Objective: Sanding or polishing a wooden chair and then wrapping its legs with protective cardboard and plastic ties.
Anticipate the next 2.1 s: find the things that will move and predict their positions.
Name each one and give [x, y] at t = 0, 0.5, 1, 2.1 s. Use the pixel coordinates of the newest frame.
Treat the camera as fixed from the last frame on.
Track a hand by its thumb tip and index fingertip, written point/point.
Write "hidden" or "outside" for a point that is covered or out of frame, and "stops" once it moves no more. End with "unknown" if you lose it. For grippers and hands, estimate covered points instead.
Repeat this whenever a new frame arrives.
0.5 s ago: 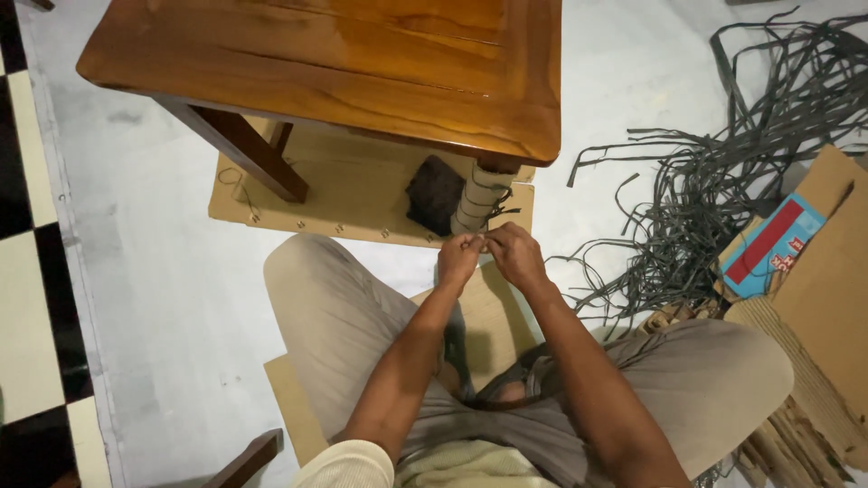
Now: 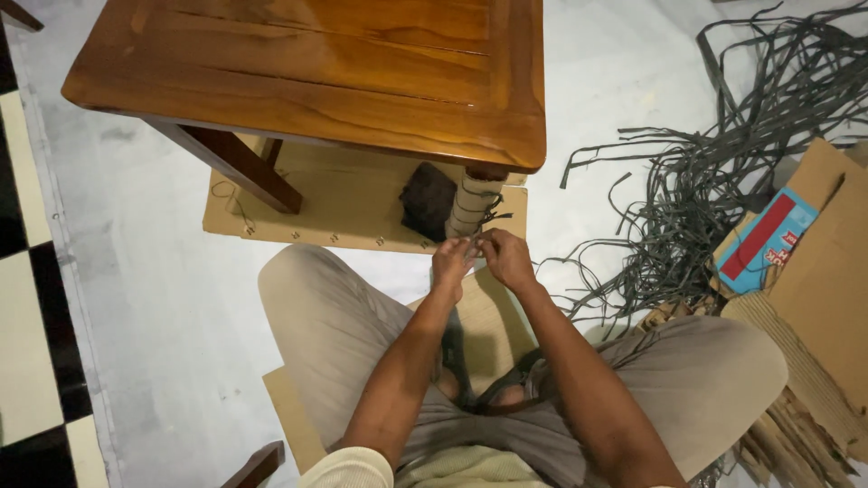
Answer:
left hand: [468, 240]/[464, 241] [473, 252]/[473, 243] [469, 255]/[469, 259] [470, 259]/[471, 257]

